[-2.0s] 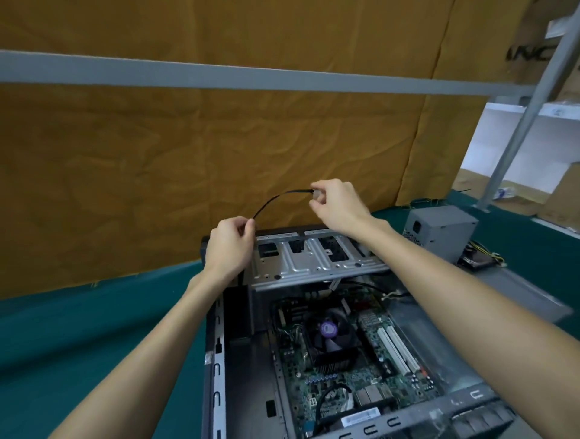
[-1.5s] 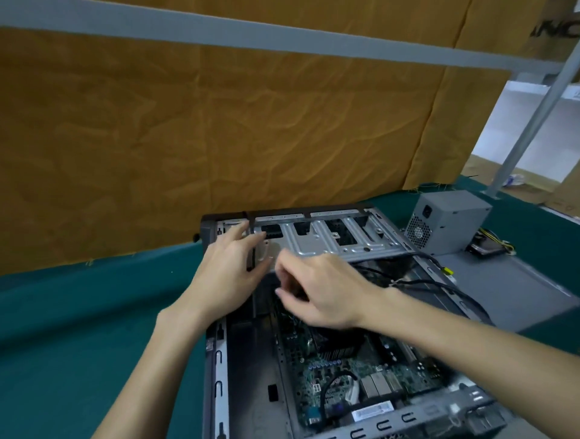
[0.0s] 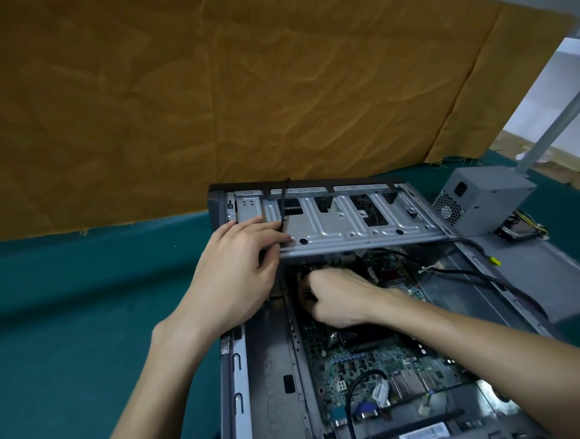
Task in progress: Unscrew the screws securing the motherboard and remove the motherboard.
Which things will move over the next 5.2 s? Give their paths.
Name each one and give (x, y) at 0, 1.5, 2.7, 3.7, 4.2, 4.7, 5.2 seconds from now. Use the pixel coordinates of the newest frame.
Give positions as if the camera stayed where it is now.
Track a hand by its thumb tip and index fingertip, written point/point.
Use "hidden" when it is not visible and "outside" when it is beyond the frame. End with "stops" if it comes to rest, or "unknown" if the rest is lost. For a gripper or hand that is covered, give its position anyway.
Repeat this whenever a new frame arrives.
right hand: (315, 304)/(321, 303) (315, 318)/(315, 319) (303, 311)/(317, 309) (310, 315)/(317, 312) (311, 311)/(318, 310) (310, 314)/(318, 313) (292, 344)/(303, 335)

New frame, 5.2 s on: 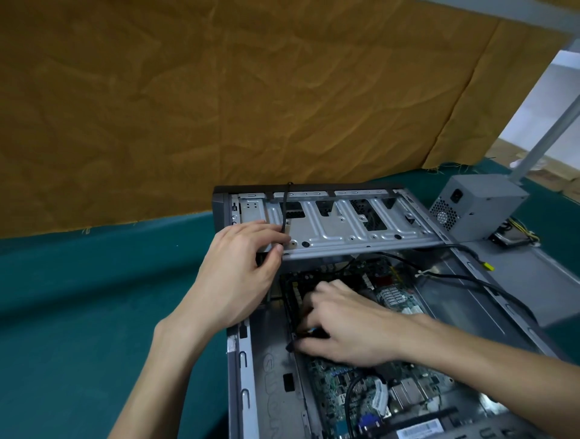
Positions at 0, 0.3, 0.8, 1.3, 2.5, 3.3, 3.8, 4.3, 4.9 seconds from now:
green motherboard with CPU fan: (364, 353) (364, 353) (364, 353) (364, 353) (364, 353) (364, 353) (364, 353) (364, 353) (382, 333)
left hand: (281, 241)/(292, 236) (280, 241)/(292, 235) (280, 241)/(291, 236) (279, 242)/(289, 235) (277, 242)/(291, 236) (277, 242)/(292, 235) (277, 241)/(291, 235) (307, 253)/(315, 232) (399, 368)/(363, 306)
right hand: (293, 344)/(303, 335) (322, 351)/(306, 313) (359, 358)/(312, 305) (312, 310)/(307, 282) (297, 289)/(302, 284) (301, 286)/(303, 281) (302, 272)/(294, 255) (374, 390)/(337, 300) (431, 276)/(425, 257)

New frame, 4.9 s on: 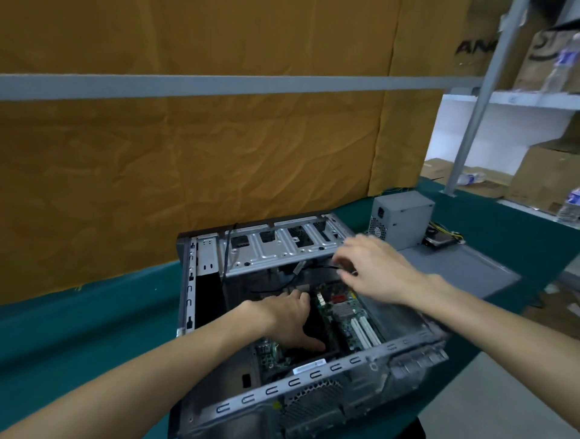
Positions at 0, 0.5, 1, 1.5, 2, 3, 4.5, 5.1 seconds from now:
green motherboard with CPU fan: (319, 326) (323, 321) (318, 322) (317, 316) (311, 308) (304, 299) (329, 293) (309, 288)
black cable with yellow connector: (371, 250) (370, 251) (373, 251) (372, 250) (373, 250) hidden hidden (398, 273)
left hand: (324, 347)/(301, 307) (323, 322)/(301, 279) (323, 302)/(302, 276) (318, 285)/(304, 278) (318, 277)/(305, 278) (316, 261)/(298, 273) (337, 267)/(322, 227) (244, 278)/(261, 235)
right hand: (337, 270)/(334, 258) (360, 261)/(372, 246) (365, 263)/(374, 246) (368, 257)/(372, 247) (368, 257)/(372, 249) (339, 301)/(338, 298) (351, 240)/(348, 245) (260, 251)/(304, 261)

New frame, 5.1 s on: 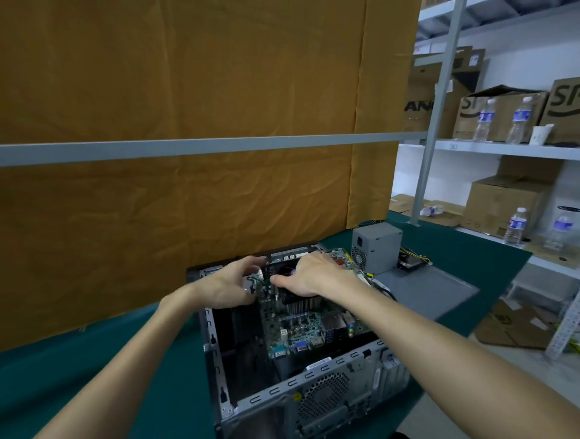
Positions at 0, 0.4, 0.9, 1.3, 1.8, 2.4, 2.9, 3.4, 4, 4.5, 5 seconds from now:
green motherboard with CPU fan: (310, 303) (296, 292) (325, 272) (320, 275) (326, 268) (325, 273) (326, 273) (325, 274) (327, 274) (320, 275) (324, 272)
blue RAM stick: hidden hidden (293, 271) (293, 276) (321, 280) (326, 281) (325, 281) (324, 282) (328, 262) (375, 223) (371, 231)
green RAM stick: hidden hidden (298, 271) (299, 276) (323, 274) (326, 275) (326, 276) (326, 278) (326, 281) stops
green RAM stick with white label: hidden hidden (306, 271) (307, 276) (325, 270) (328, 273) stops
left hand: (256, 298)/(266, 262) (227, 258)/(241, 255) (270, 258)/(275, 257) (271, 266)/(280, 267) (284, 250)/(291, 250) (292, 261)/(300, 264) (291, 266)/(299, 258) (286, 267)/(298, 258) (295, 241)/(296, 258) (321, 236)/(322, 232) (319, 235)/(325, 234)
right hand: (268, 274)/(303, 282) (273, 271)/(308, 267) (325, 267)/(328, 254) (303, 260)/(332, 242) (327, 250)/(311, 230) (346, 265)/(367, 243) (359, 284)/(359, 279) (359, 289)/(358, 272) (356, 264)/(358, 262) (383, 228)/(380, 225) (385, 241)/(386, 226)

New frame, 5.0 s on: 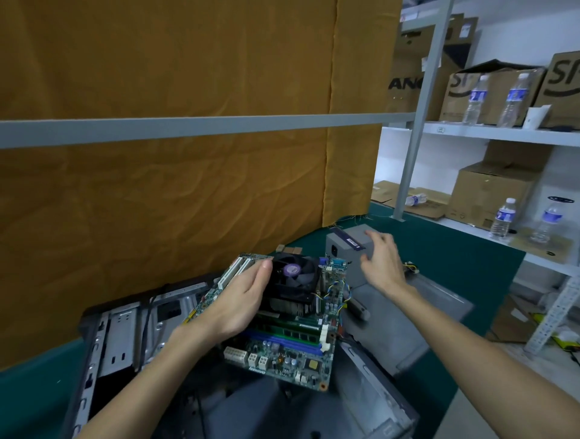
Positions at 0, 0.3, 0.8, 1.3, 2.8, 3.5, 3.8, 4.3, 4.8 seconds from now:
green motherboard with CPU fan: (276, 317) (281, 315) (280, 316) (280, 318) (285, 316) (291, 307) stops
green RAM stick: (285, 332) (281, 328) (278, 330) (279, 331) (372, 249) (366, 234) stops
green RAM stick with white label: (286, 320) (284, 318) (282, 320) (282, 321) (282, 320) (304, 310) (296, 311) stops
left hand: (269, 263)/(282, 258) (235, 297)/(245, 266) (229, 312)/(248, 279) (230, 312)/(254, 267) (304, 307)/(283, 251) (307, 295)/(269, 246) (258, 301)/(263, 288) (250, 311)/(271, 301) (256, 316)/(269, 299)
right hand: (364, 255)/(366, 234) (336, 309)/(345, 293) (323, 330)/(333, 306) (328, 335)/(335, 311) (397, 258)/(396, 259) (372, 244)/(374, 248) (362, 250)/(368, 253) (337, 297)/(331, 285) (342, 302)/(330, 287)

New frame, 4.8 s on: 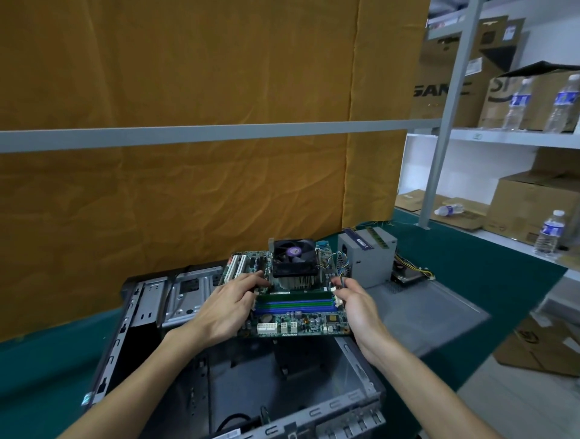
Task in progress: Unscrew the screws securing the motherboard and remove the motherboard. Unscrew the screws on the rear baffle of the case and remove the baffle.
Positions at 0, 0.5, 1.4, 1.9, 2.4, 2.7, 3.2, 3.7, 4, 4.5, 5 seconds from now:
green motherboard with CPU fan: (288, 291) (286, 290) (289, 289) (288, 289) (287, 289) (288, 293) (288, 287) (433, 310) (481, 328) (465, 325) (450, 321)
green RAM stick with white label: (295, 295) (293, 295) (373, 226) (375, 231) (367, 233) (374, 237) stops
left hand: (253, 289)/(270, 281) (251, 293)/(269, 279) (281, 243)/(284, 245) (280, 244)/(284, 245) (278, 245)/(285, 247) (277, 244)/(282, 243) (254, 255)/(268, 250) (391, 276)/(398, 269) (437, 280)/(445, 279) (403, 279)/(431, 266) (398, 273)/(430, 261)
right hand: (337, 290)/(328, 277) (336, 285)/(347, 270) (378, 230)/(376, 229) (388, 237)/(385, 233) (376, 237)/(377, 234) (307, 239)/(307, 231) (288, 272)/(297, 228) (448, 292)/(456, 251) (494, 307)/(513, 281) (467, 309)/(497, 290) (454, 309)/(482, 288)

